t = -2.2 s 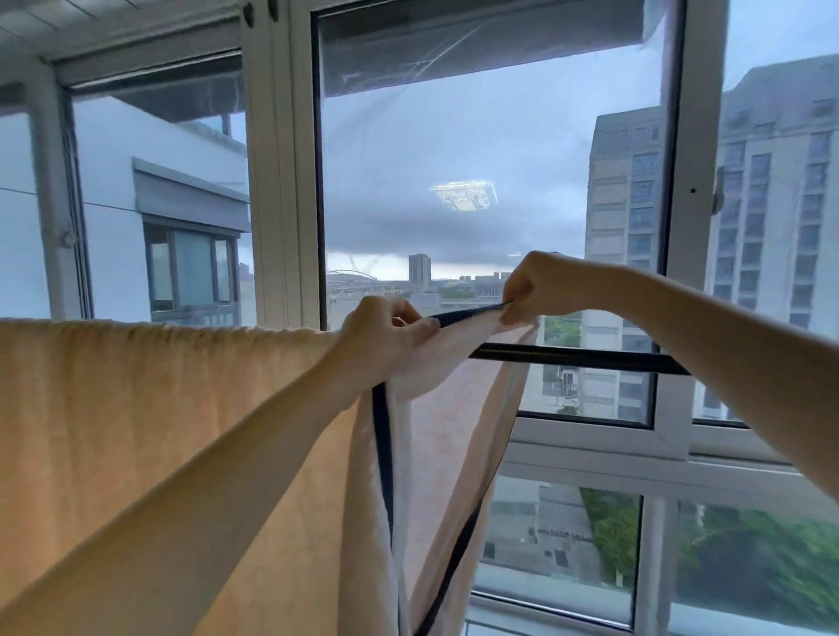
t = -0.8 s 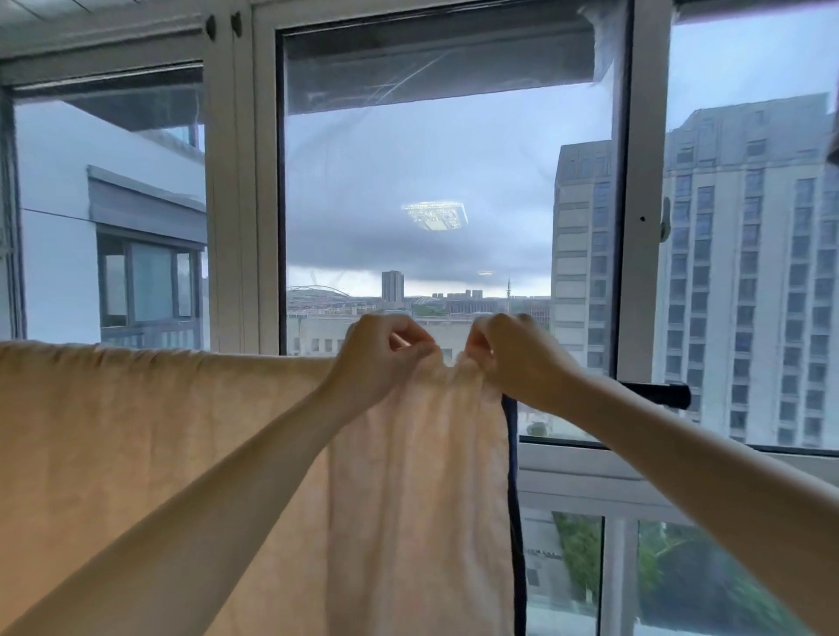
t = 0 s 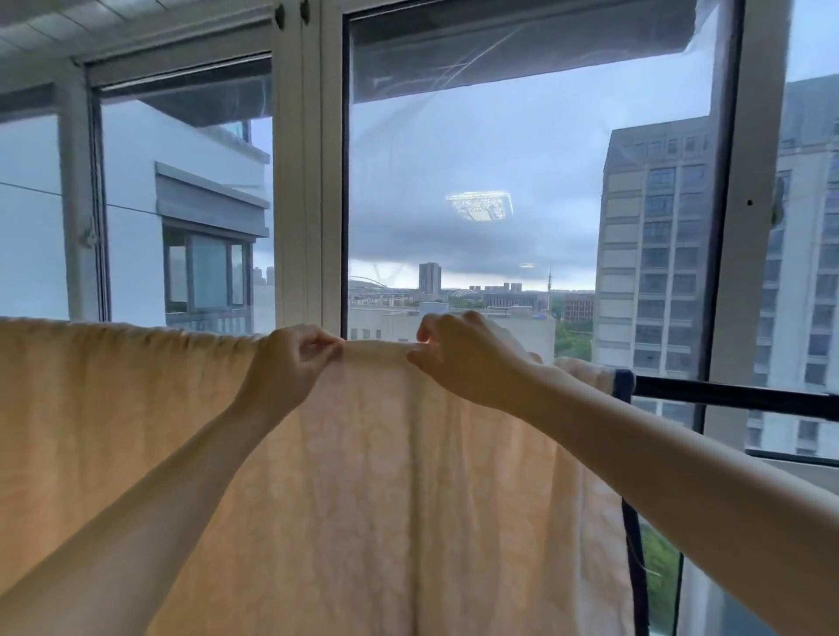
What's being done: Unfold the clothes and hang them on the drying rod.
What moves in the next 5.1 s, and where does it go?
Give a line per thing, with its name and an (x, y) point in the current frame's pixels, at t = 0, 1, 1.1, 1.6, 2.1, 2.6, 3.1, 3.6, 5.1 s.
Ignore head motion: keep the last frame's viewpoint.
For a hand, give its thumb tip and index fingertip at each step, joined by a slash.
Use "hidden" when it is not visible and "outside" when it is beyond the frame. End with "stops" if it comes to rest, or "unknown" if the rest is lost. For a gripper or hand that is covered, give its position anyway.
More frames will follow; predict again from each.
peach patterned sheet with navy trim: (315, 492) (202, 456) (188, 454) (224, 455) (245, 460) (282, 460) (309, 482) (332, 499) (488, 567)
left hand: (341, 346)/(343, 341) (171, 341)/(183, 332) (174, 341)/(183, 333) (227, 325)/(226, 329) (289, 348)/(304, 342) (309, 329)/(321, 326) (409, 339)/(408, 347) (402, 310)/(405, 320) (641, 388)/(673, 371)
right hand: (409, 345)/(424, 342) (242, 336)/(254, 336) (246, 334)/(250, 336) (345, 317)/(351, 327) (364, 346)/(372, 348) (459, 325)/(454, 328) (477, 354)/(479, 347) (513, 337)/(511, 332) outside/(808, 400)

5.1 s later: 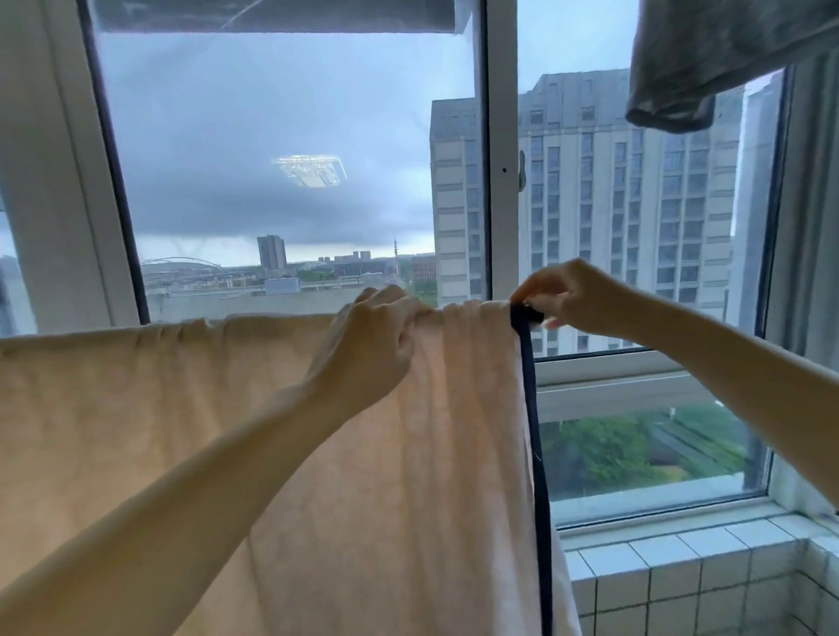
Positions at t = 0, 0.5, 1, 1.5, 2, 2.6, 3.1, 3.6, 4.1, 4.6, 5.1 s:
peach patterned sheet with navy trim: (302, 498) (329, 486) (327, 487) (298, 476) (298, 445) (321, 522) (316, 554) (319, 549) (324, 535) (319, 528) (310, 525)
left hand: (408, 321)/(430, 304) (553, 353)/(517, 362) (508, 342)/(505, 345) (503, 311)/(479, 321) (454, 293)/(471, 282) (515, 391)/(500, 386) (507, 508)/(517, 548) (515, 586)/(511, 627) outside outside outside
right hand: (530, 302)/(514, 311) (518, 358)/(503, 354) (505, 342)/(492, 330) (501, 332)/(486, 328) (515, 318)/(520, 308) (522, 418)/(525, 423) (539, 519)/(542, 525) (548, 520)/(555, 530) (572, 473)/(573, 463) (539, 583)/(548, 590) (550, 565)/(551, 540)

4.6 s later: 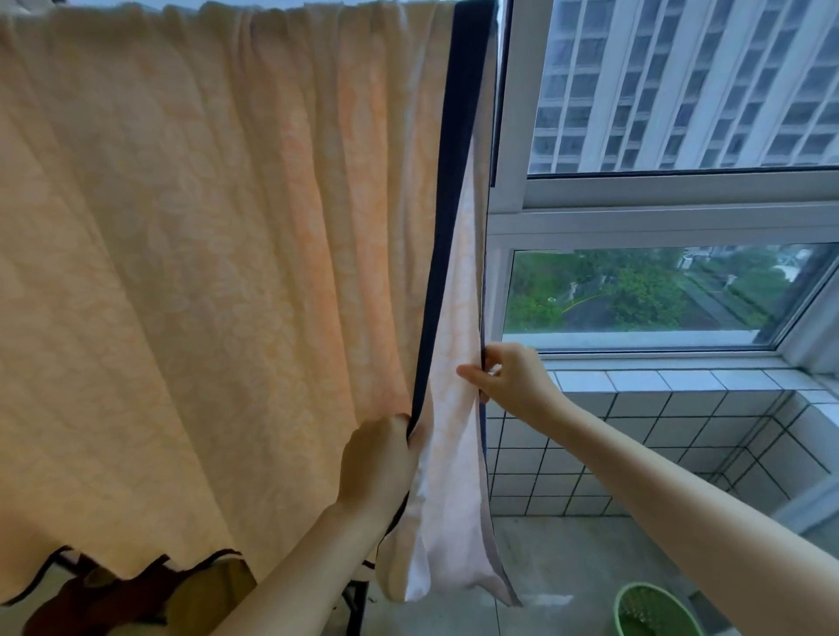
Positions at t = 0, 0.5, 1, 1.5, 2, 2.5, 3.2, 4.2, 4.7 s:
peach patterned sheet with navy trim: (236, 288) (237, 289) (197, 299) (177, 303) (188, 305) (222, 312) (191, 327) (196, 317) (176, 315)
left hand: (422, 421)/(409, 454) (442, 446)/(426, 475) (296, 406)/(282, 403) (223, 405)/(162, 393) (219, 422)/(208, 446) (231, 505)/(217, 532) (199, 413)/(198, 415) (230, 337)/(226, 346) (333, 221)/(280, 191)
right hand: (459, 367)/(469, 374) (467, 350)/(475, 330) (426, 353)/(426, 354) (419, 381)/(421, 414) (422, 408)/(429, 442) (469, 468)/(467, 486) (471, 361)/(473, 362) (494, 344)/(494, 356) (490, 198)/(500, 180)

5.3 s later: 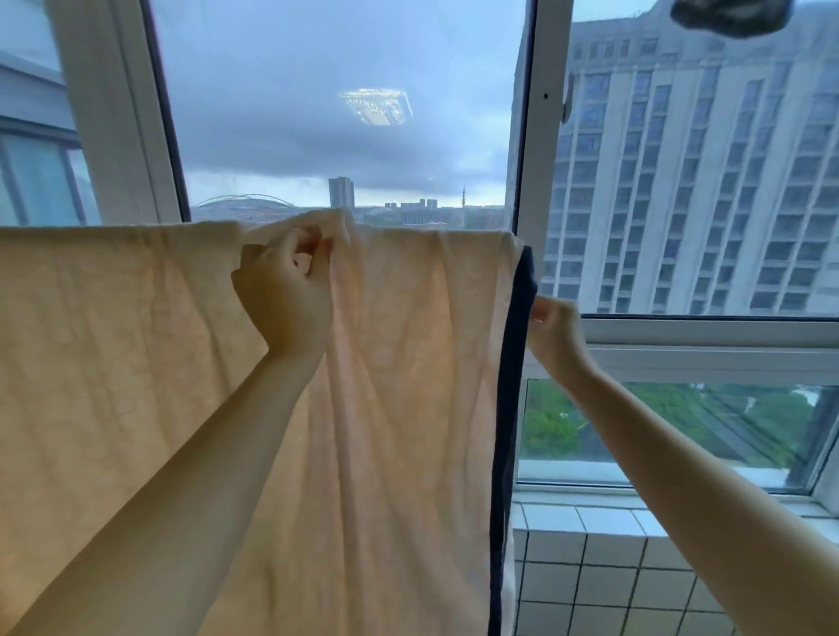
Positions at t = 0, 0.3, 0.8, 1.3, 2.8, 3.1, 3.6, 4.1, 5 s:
peach patterned sheet with navy trim: (288, 433) (284, 440) (247, 431) (276, 464) (87, 440) (74, 435) (95, 426) (61, 401) (74, 423)
left hand: (328, 233)/(320, 240) (318, 264)/(314, 271) (324, 318)/(320, 319) (308, 346)/(295, 340) outside outside outside outside outside
right hand: (512, 310)/(514, 333) (502, 360)/(504, 378) (511, 362)/(504, 377) (491, 387)/(503, 368) (185, 436)/(185, 464) (184, 435)/(173, 467) (191, 441)/(183, 472) (189, 438)/(189, 465) (177, 439)/(189, 467)

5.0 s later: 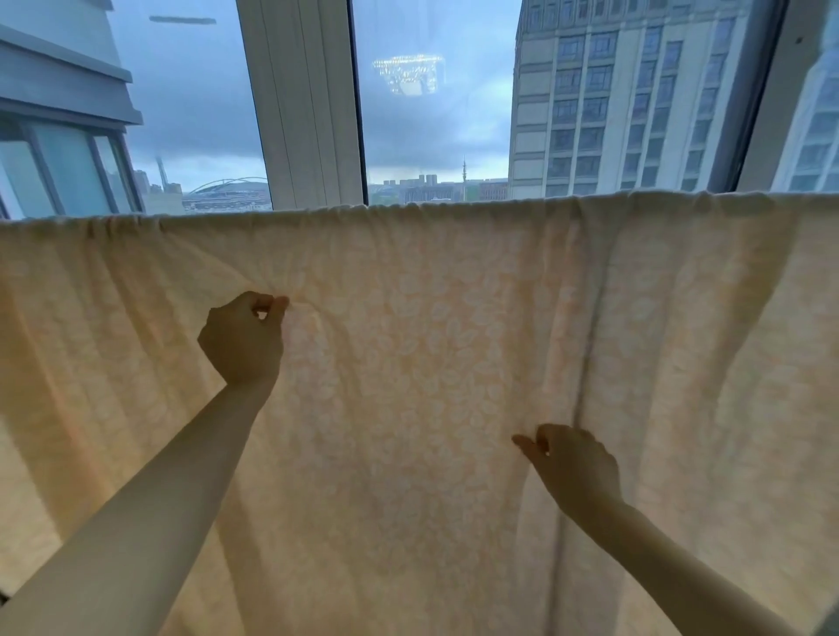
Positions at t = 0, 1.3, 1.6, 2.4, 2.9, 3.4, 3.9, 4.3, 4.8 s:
peach patterned sheet with navy trim: (413, 420) (444, 370) (480, 367) (631, 358) (643, 359) (647, 357) (606, 359) (561, 354) (459, 356)
left hand: (279, 291)/(269, 301) (298, 194)/(299, 197) (437, 195)/(433, 211) (773, 203)/(759, 193) (745, 185)/(733, 196) (714, 176)/(703, 195) (669, 174)/(670, 183) (589, 196)/(575, 200) (445, 192)/(443, 192)
right hand: (516, 432)/(539, 461) (593, 183)/(591, 181) (653, 184)/(644, 186) outside outside outside outside (740, 169)/(723, 178) (534, 174)/(532, 187)

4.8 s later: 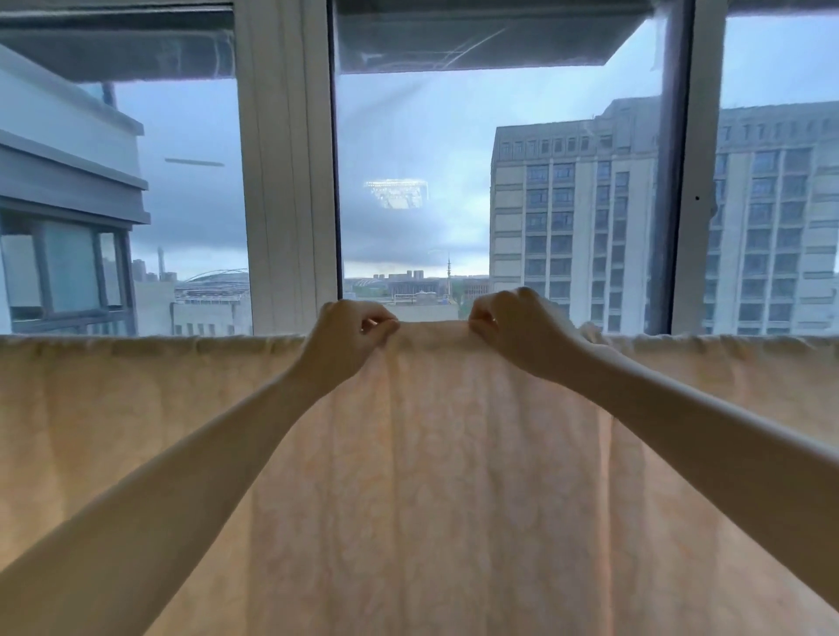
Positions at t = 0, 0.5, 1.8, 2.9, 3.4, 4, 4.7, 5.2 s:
peach patterned sheet with navy trim: (406, 485) (329, 488) (101, 484) (49, 481) outside outside outside outside
left hand: (397, 324)/(396, 323) (289, 337)/(294, 333) (73, 343)/(88, 326) outside outside outside outside outside
right hand: (473, 313)/(474, 322) (378, 327)/(386, 332) (121, 334)/(141, 322) (14, 346)/(48, 328) outside outside outside outside

